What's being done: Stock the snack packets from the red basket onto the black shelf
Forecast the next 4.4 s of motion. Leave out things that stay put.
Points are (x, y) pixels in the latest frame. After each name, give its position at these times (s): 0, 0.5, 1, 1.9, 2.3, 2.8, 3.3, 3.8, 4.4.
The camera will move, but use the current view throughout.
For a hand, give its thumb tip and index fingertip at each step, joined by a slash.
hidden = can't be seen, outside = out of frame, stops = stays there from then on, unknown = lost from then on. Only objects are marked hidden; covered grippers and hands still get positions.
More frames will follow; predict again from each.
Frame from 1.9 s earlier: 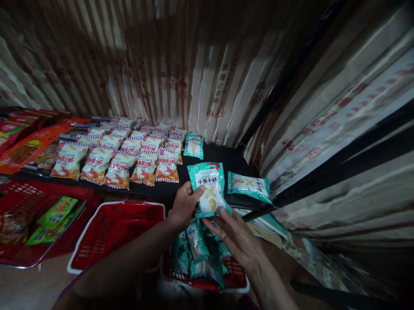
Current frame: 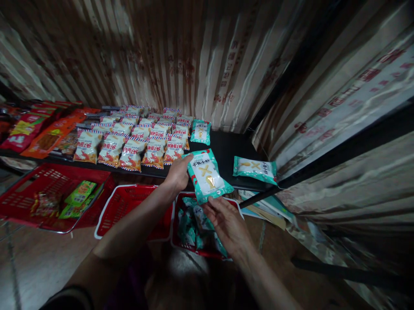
teal and white snack packet: (208, 176) (206, 176) (205, 176) (201, 177) (196, 186) (197, 184) (199, 186) (200, 180) (214, 170)
right hand: (209, 197)/(213, 200) (212, 194)/(217, 197) (212, 194)/(217, 199) (218, 189)/(219, 189) (217, 191)/(216, 189) (221, 191)/(220, 193) (217, 190)/(215, 190) (217, 186)/(215, 186) (230, 180)/(231, 182)

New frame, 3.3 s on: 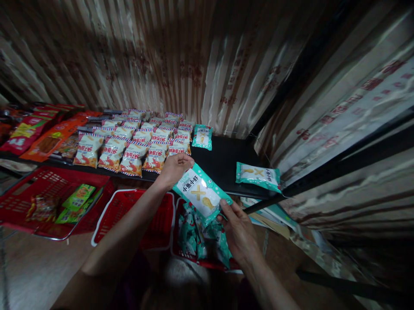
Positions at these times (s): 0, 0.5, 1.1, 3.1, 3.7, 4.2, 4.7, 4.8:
teal and white snack packet: (201, 194) (202, 188) (217, 178) (202, 178) (203, 177) (209, 187) (215, 181) (213, 181)
right hand: (221, 199)/(218, 198) (220, 194)/(218, 194) (234, 188)/(234, 190) (210, 197)/(213, 194) (219, 192)/(216, 189) (223, 190)/(221, 188) (227, 190)/(235, 178) (220, 193)/(226, 177)

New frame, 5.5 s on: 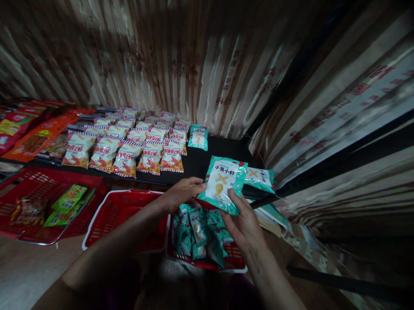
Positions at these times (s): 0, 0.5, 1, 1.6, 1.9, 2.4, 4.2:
teal and white snack packet: (223, 184) (215, 174) (213, 174) (215, 172) (211, 157) (204, 136) (198, 136)
left hand: (208, 186)/(208, 184) (208, 184)/(202, 181) (207, 188)/(203, 180) (205, 182)/(204, 173) (200, 169)/(201, 156) (203, 151)/(202, 141) (202, 151)/(204, 145)
right hand: (227, 187)/(226, 181) (217, 191)/(219, 184) (216, 194)/(220, 185) (221, 183)/(221, 179) (216, 167)/(217, 166) (206, 142)/(207, 141) (202, 142)/(207, 137)

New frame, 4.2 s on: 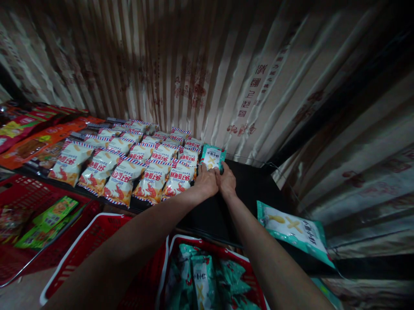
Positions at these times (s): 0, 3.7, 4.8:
right hand: (217, 168)/(222, 162) outside outside/(303, 269)

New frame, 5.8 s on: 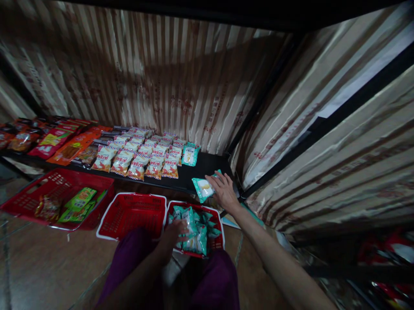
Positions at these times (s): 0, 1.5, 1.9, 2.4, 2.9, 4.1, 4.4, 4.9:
teal and white snack packet: (207, 187) (183, 225) (184, 229) (185, 235) (194, 235) (193, 225) (196, 229) (202, 230)
left hand: (185, 223)/(187, 223) (177, 207)/(177, 206) (177, 210)/(173, 206) (180, 208)/(176, 208) (180, 203)/(181, 202) (190, 226)/(181, 208) (194, 236)/(185, 208) (195, 246)/(194, 223)
right hand: (215, 191)/(206, 178) (189, 246)/(196, 225) (193, 251)/(198, 252) (198, 258)/(201, 253) (205, 256)/(208, 254) (206, 250)/(208, 246) (212, 244)/(210, 233) (206, 240)/(208, 228)

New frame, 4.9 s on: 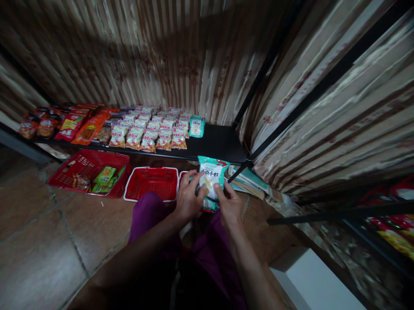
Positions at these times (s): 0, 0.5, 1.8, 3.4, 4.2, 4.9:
teal and white snack packet: (212, 178) (200, 180) (206, 198) (196, 181) (199, 181) (213, 182)
left hand: (206, 188)/(205, 172) (204, 184)/(201, 176) (207, 188)/(207, 186) (193, 174)/(193, 174) (199, 178)/(191, 177) (201, 185)/(199, 179)
right hand: (215, 185)/(217, 179) (212, 191)/(211, 179) (204, 169)/(203, 174) (203, 193)/(207, 191) (210, 197)/(205, 183) (217, 192)/(221, 186)

